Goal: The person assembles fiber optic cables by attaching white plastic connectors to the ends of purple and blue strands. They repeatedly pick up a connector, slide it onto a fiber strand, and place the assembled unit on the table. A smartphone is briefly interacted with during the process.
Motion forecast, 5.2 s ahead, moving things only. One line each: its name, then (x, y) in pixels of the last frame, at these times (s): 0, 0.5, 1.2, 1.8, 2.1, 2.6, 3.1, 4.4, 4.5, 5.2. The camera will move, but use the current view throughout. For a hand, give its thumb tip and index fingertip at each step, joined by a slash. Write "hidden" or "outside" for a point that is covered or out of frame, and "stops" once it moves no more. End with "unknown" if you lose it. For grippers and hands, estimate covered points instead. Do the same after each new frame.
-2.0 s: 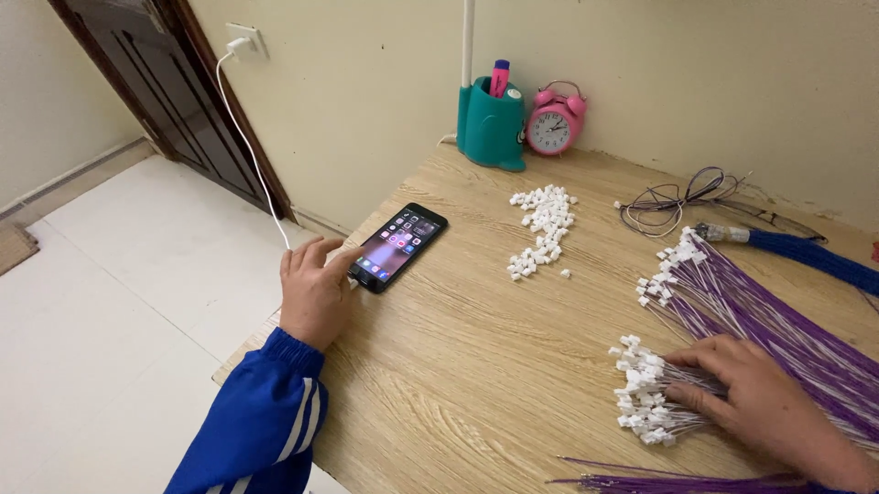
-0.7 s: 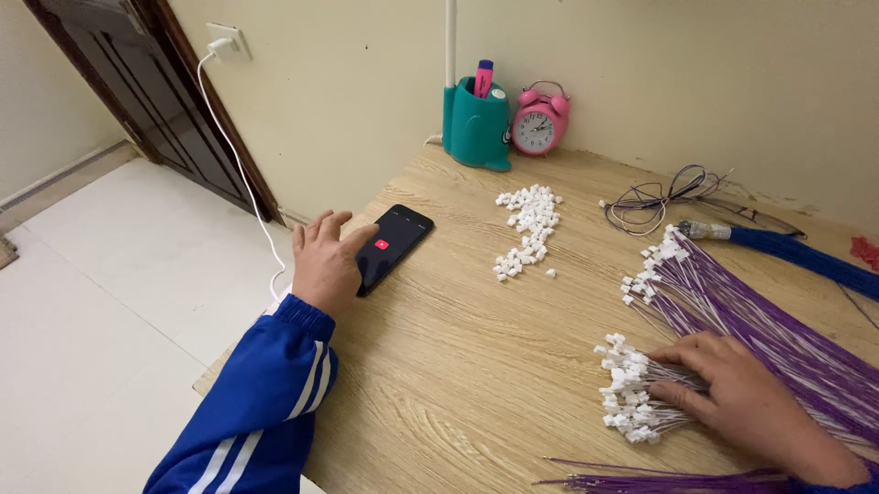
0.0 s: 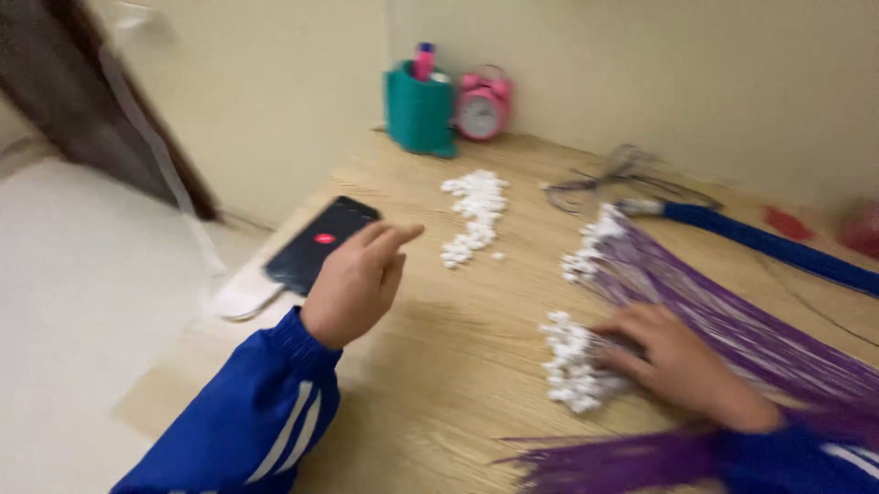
bundle of white wires with connectors: (585, 362) (588, 371) (593, 370) (595, 371) (594, 368) (605, 352) (610, 350) (620, 352) (621, 352) (618, 359)
left hand: (394, 254)/(419, 227) (576, 287)/(590, 279) (586, 304)/(600, 296) (599, 319)/(606, 323) (593, 297)/(604, 298) (584, 275)/(601, 283) (609, 337)/(595, 261) (601, 314)/(613, 296) (599, 314)/(609, 302) (607, 326)/(612, 306)
right hand: (597, 358)/(592, 333) (599, 343)/(596, 319) (623, 353)/(620, 352) (629, 347)/(628, 346) (615, 353)/(620, 350) (635, 331)/(628, 327) (639, 319)/(634, 316) (658, 301)/(646, 308) (655, 303)/(646, 308) (653, 314)/(647, 301)

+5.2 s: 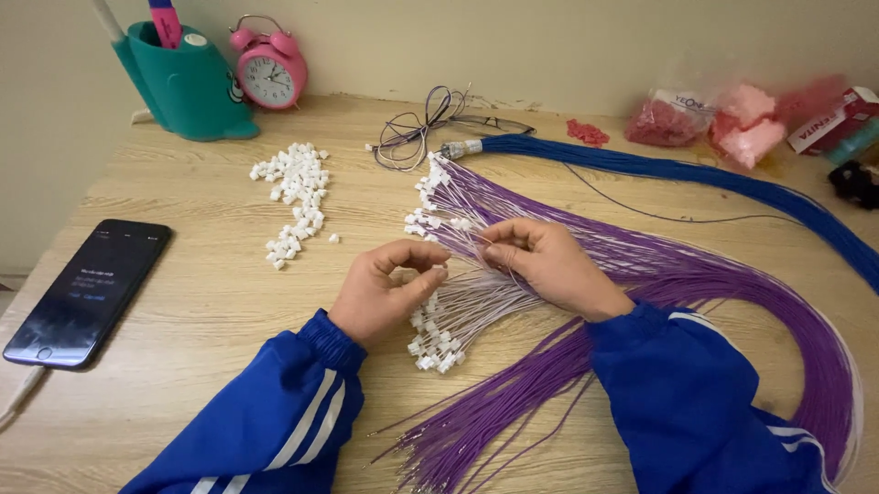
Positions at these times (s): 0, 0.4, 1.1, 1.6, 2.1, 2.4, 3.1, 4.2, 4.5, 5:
bundle of white wires with connectors: (467, 305) (466, 308) (466, 310) (454, 320) (448, 311) (453, 311) (455, 300) (451, 316) (445, 319) (447, 323)
small bunch of purple wires: hidden hidden hidden hidden hidden hidden (479, 399) (456, 278) (444, 276) (438, 284)
single white wire with connector: hidden hidden (469, 269) (447, 379) stops
left hand: (447, 276)/(447, 255) (442, 282)/(448, 264) (451, 290)/(455, 258) (401, 262)/(426, 245) (400, 240)/(414, 221) (422, 241)/(429, 215) (446, 252)/(443, 225) (395, 199)/(441, 218) (393, 198)/(440, 216) (402, 197)/(447, 215)
right hand: (485, 251)/(478, 239) (485, 252)/(481, 247) (488, 265)/(487, 272) (464, 282)/(453, 275) (460, 279)/(462, 276) (463, 271)/(465, 267) (481, 396)/(482, 378) (466, 291)/(481, 308) (450, 294)/(446, 294) (438, 295)/(450, 301)

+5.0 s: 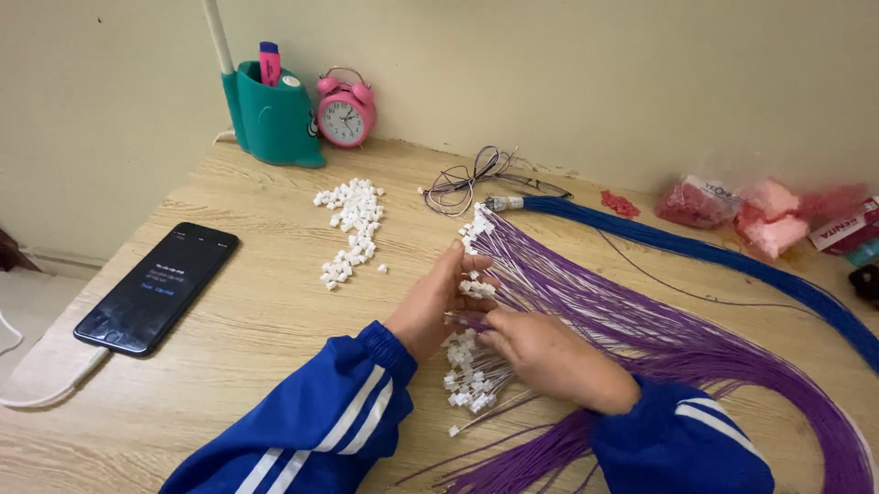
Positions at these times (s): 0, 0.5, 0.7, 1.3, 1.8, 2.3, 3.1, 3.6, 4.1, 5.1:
bundle of white wires with connectors: (481, 364) (479, 372) (478, 372) (480, 369) (498, 350) (495, 353) (495, 353) (494, 349) (493, 350) (507, 325)
bundle of purple and white wires with connectors: (566, 288) (566, 288) (566, 288) (566, 288) (566, 288) (566, 288) (566, 288) (566, 288) (566, 288) (585, 282)
small bunch of purple wires: (481, 325) (476, 328) (471, 326) (477, 315) (510, 271) (511, 268) (511, 269) (521, 263) (514, 271) (549, 248)
left hand: (457, 241)/(491, 262) (467, 250)/(499, 271) (473, 251)/(505, 271) (486, 260)/(511, 273) (493, 281)/(497, 271) (487, 272)/(490, 272) (484, 272)/(487, 270) (475, 294)/(482, 285) (466, 306)/(471, 296) (471, 338)/(475, 324)
right hand: (481, 335)/(488, 343) (470, 340)/(479, 348) (464, 341)/(474, 350) (465, 329)/(472, 340) (501, 275)/(506, 294) (500, 271)/(504, 292) (495, 274)/(500, 287) (499, 265)/(504, 274) (502, 274)/(505, 280) (538, 255)/(544, 259)

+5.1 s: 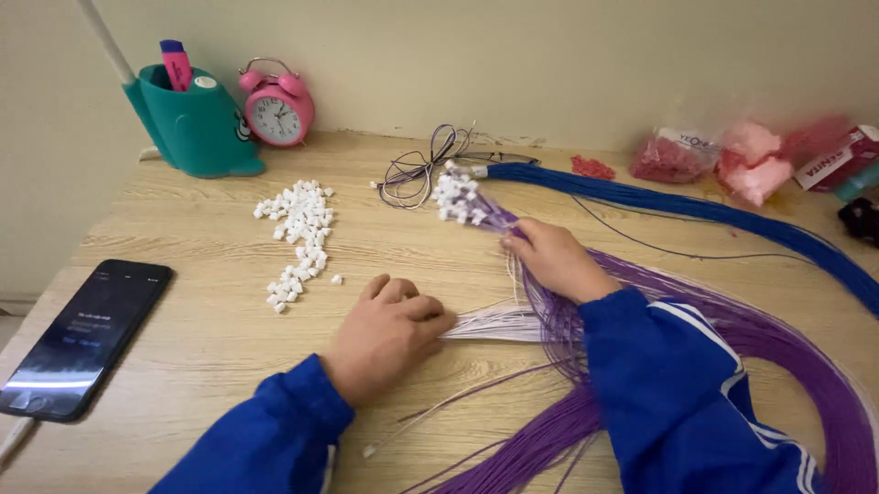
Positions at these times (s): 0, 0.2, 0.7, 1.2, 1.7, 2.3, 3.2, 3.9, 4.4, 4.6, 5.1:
bundle of white wires with connectors: (474, 325) (463, 329) (420, 353) stops
bundle of purple and white wires with connectors: (556, 263) (560, 262) (533, 257) (520, 250) stops
small bunch of purple wires: (515, 231) (530, 232) (507, 251) (447, 274) (458, 257) (465, 259) (471, 253) (462, 265) (463, 262) (460, 262) (453, 266)
left hand: (439, 343)/(442, 327) (422, 346)/(429, 332) (408, 296)/(405, 268) (414, 311)/(411, 297) (422, 318)/(422, 304) (433, 327)/(433, 323) (404, 271)/(414, 273) (410, 276)/(415, 264) stops
right hand: (504, 240)/(512, 242) (522, 240)/(528, 243) (496, 256)/(498, 254) (425, 282)/(431, 293) (431, 264)/(442, 284) (439, 266)/(445, 278) (449, 264)/(451, 271) (434, 280)/(438, 276) stops

